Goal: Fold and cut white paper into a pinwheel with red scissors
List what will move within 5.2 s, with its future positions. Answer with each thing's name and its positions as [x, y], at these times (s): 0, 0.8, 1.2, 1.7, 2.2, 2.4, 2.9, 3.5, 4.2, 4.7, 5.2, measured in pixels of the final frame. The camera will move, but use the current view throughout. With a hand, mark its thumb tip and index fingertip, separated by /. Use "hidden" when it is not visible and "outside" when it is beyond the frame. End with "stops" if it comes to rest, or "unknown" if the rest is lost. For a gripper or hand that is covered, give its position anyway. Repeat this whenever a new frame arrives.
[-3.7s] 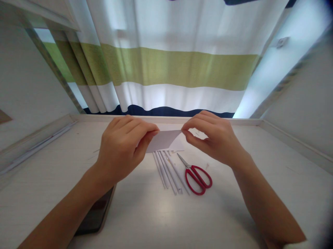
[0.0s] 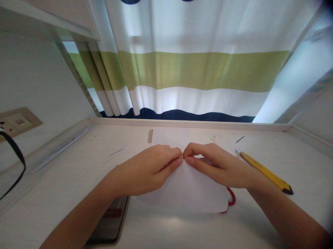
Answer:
white paper piece: [184, 188] [184, 185] [184, 184] [182, 183] [186, 182] [185, 182] [187, 183] [187, 185] [185, 175] [184, 172] [183, 169]
left hand: [183, 161]/[177, 171] [182, 152]/[177, 165] [181, 150]/[177, 163] [181, 153]/[176, 164] [182, 149]/[178, 161] [181, 149]/[179, 160] [183, 150]/[180, 162] [182, 149]/[181, 160] [173, 146]/[163, 156] [173, 144]/[164, 155] [173, 142]/[165, 154]
right hand: [189, 161]/[186, 166] [187, 153]/[188, 160] [186, 151]/[186, 157] [186, 155]/[183, 159] [185, 149]/[186, 155] [186, 149]/[186, 155] [187, 151]/[187, 158] [187, 149]/[187, 155] [192, 143]/[204, 151] [192, 140]/[203, 150] [192, 139]/[201, 150]

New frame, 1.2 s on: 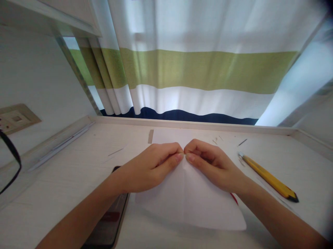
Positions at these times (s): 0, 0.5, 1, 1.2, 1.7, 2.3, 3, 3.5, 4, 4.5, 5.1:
white paper piece: [186, 193] [183, 191] [188, 190] [188, 190] [189, 191] [189, 193] [187, 181] [186, 177] [185, 175] [185, 173] [185, 170]
left hand: [184, 155]/[179, 169] [183, 158]/[178, 169] [184, 154]/[180, 165] [184, 153]/[181, 165] [186, 155]/[182, 167] [185, 153]/[183, 165] [174, 149]/[164, 160] [175, 147]/[165, 158] [175, 145]/[166, 158] [174, 145]/[166, 157] [174, 144]/[166, 155]
right hand: [189, 156]/[188, 162] [188, 160]/[185, 164] [188, 154]/[188, 160] [189, 154]/[189, 160] [190, 155]/[190, 163] [190, 154]/[190, 160] [195, 147]/[207, 155] [194, 144]/[206, 154] [195, 143]/[204, 154] stops

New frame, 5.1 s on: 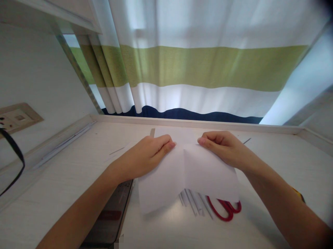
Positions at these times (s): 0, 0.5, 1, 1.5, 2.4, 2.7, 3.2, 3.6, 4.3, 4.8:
white paper piece: [186, 171] [187, 171] [187, 167] [183, 164] [185, 137] [183, 140] [181, 139] stops
left hand: [175, 144]/[167, 155] [176, 144]/[168, 155] [175, 144]/[167, 155] [170, 141]/[163, 152] [162, 123]/[167, 131] [159, 125]/[160, 137] [158, 125]/[157, 137] [158, 125]/[157, 137] [159, 124]/[157, 136] [156, 124]/[154, 132]
right hand: [199, 141]/[209, 152] [200, 140]/[209, 153] [200, 139]/[209, 152] [202, 138]/[201, 148] [211, 121]/[204, 124] [206, 124]/[201, 129] [204, 126]/[198, 130] [204, 127]/[198, 129] [206, 125]/[200, 129] [208, 125]/[205, 133]

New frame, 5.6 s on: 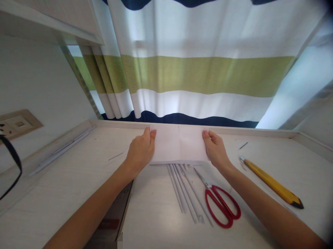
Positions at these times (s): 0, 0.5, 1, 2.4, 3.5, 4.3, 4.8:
white paper piece: [180, 143] [179, 143] [180, 143] [202, 141] [167, 186] [171, 185] [172, 186]
white paper piece: hidden hidden hidden [142, 130] [150, 192] stops
left hand: [155, 132]/[151, 135] [155, 131]/[151, 134] [152, 129]/[150, 133] [128, 119]/[130, 125] [151, 162]/[145, 170] [161, 200]/[169, 167] [162, 192]/[167, 169]
right hand: [204, 132]/[203, 141] [204, 132]/[202, 140] [205, 131]/[201, 139] [210, 132]/[206, 136] [188, 170]/[186, 157] [199, 165]/[194, 153] [197, 161]/[195, 159]

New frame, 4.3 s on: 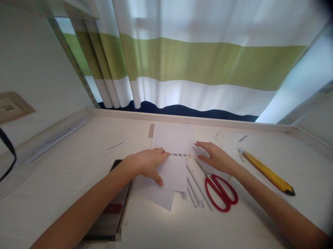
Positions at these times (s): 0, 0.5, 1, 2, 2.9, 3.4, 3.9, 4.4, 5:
white paper piece: [172, 174] [173, 175] [175, 165] [224, 168] [217, 174] [216, 172] [214, 171] [196, 165] [194, 168]
left hand: [163, 187]/[170, 157] [163, 180]/[168, 158] [171, 155]/[164, 159] [149, 189]/[148, 186] [143, 185]/[143, 184] unknown
right hand: [200, 155]/[194, 144] [199, 151]/[196, 149] [191, 158]/[189, 152] [237, 170]/[239, 169] [230, 171]/[230, 170] [231, 168]/[229, 170] [230, 164]/[227, 164] [213, 160]/[208, 151] [207, 179]/[196, 169]

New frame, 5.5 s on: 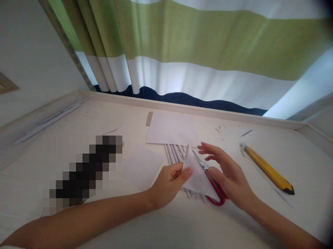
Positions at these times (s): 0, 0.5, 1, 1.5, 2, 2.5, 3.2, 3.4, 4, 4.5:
white paper piece: [198, 178] [208, 200] [207, 202] [209, 206] [209, 208] [211, 211] [211, 210] [210, 209] [209, 207] [191, 162]
left hand: [192, 171]/[198, 174] [200, 192]/[200, 207] [201, 195]/[200, 206] [202, 199]/[201, 210] [201, 200]/[196, 213] [201, 201]/[192, 213] [201, 200]/[192, 213] [202, 202]/[191, 214] [200, 198]/[193, 212] [183, 156]/[181, 170]
right hand: [207, 171]/[201, 150] [197, 176]/[199, 178] [200, 171]/[199, 176] [199, 171]/[202, 175] [202, 168]/[202, 174] [203, 168]/[203, 174] [204, 168]/[202, 173] [205, 168]/[202, 172] [205, 165]/[200, 167] [204, 177]/[204, 162]

